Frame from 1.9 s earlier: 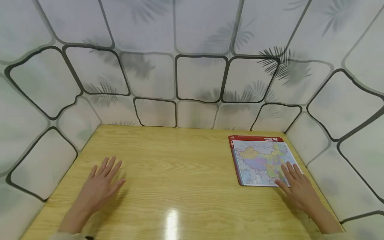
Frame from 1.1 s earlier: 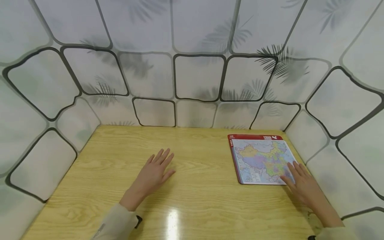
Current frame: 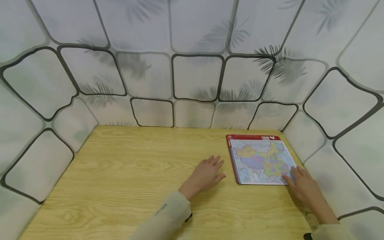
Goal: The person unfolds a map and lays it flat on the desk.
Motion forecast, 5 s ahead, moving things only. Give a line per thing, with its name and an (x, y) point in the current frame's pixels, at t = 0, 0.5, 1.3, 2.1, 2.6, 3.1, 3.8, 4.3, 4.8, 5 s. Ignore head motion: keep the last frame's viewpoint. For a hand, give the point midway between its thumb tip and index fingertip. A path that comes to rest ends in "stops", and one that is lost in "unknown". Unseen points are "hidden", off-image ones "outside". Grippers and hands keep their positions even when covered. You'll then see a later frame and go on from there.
foldable laminated map of China: (262, 159) (262, 159) (261, 160) (252, 162) (246, 162) (239, 163) (231, 164) (224, 164) (217, 163) (213, 163)
left hand: (224, 168) (236, 171) (237, 175) (229, 175) (222, 176) (215, 176) (207, 176) (198, 176) (190, 175) (186, 175)
right hand: (288, 171) (288, 172) (285, 175) (277, 178) (270, 180) (263, 182) (255, 184) (247, 184) (239, 183) (235, 183)

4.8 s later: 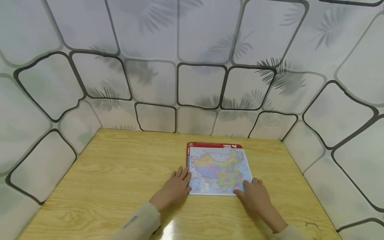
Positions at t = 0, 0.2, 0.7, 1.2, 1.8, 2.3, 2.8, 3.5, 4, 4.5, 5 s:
foldable laminated map of China: (218, 169) (214, 168) (208, 168) (201, 168) (196, 168) (196, 168) (196, 169) (195, 175) (194, 179) (194, 183) (193, 185)
left hand: (191, 180) (187, 180) (180, 180) (172, 179) (167, 179) (168, 177) (169, 178) (167, 184) (166, 190) (165, 195) (164, 199)
right hand: (239, 189) (236, 189) (230, 188) (223, 187) (219, 186) (220, 179) (221, 180) (221, 187) (221, 193) (222, 197) (221, 201)

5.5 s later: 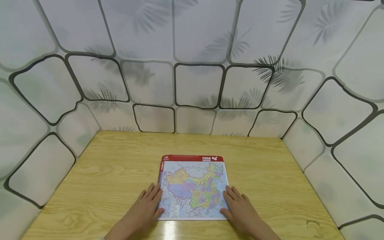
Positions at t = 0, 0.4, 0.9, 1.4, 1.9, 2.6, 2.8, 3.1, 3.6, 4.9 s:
left hand: (163, 200) (164, 191) (167, 181) (167, 183) (166, 187) (166, 192) (165, 194) (165, 191) (164, 181) (162, 190)

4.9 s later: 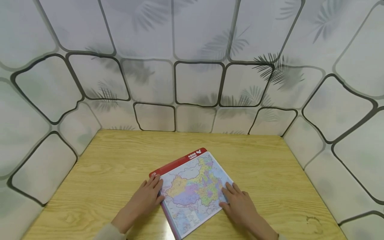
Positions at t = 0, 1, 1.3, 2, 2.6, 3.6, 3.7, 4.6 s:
left hand: (163, 188) (164, 198) (164, 200) (168, 182) (176, 177) (175, 185) (175, 186) (176, 195)
right hand: (220, 196) (221, 187) (221, 185) (220, 190) (215, 200) (217, 196) (217, 195) (218, 189)

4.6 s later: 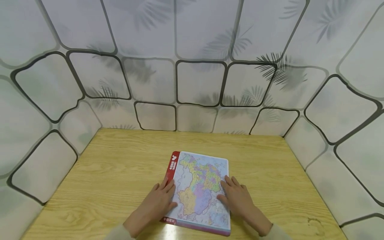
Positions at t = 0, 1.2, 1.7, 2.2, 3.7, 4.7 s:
foldable laminated map of China: (197, 189) (197, 189) (195, 188) (194, 188) (196, 186) (197, 180)
left hand: (176, 195) (167, 193) (167, 198) (167, 199) (169, 201) (161, 200)
right hand: (219, 189) (220, 204) (220, 207) (221, 202) (229, 202) (236, 188)

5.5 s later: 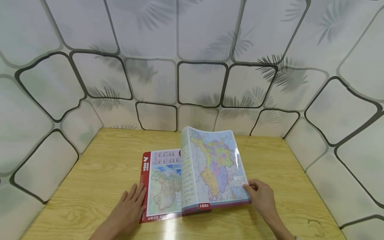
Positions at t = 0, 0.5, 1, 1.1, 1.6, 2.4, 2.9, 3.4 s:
left hand: (147, 197) (142, 194) (133, 189) (131, 189) (121, 187) (108, 185) stops
right hand: (244, 185) (252, 187) (262, 190) (264, 191) (270, 193) (278, 194) stops

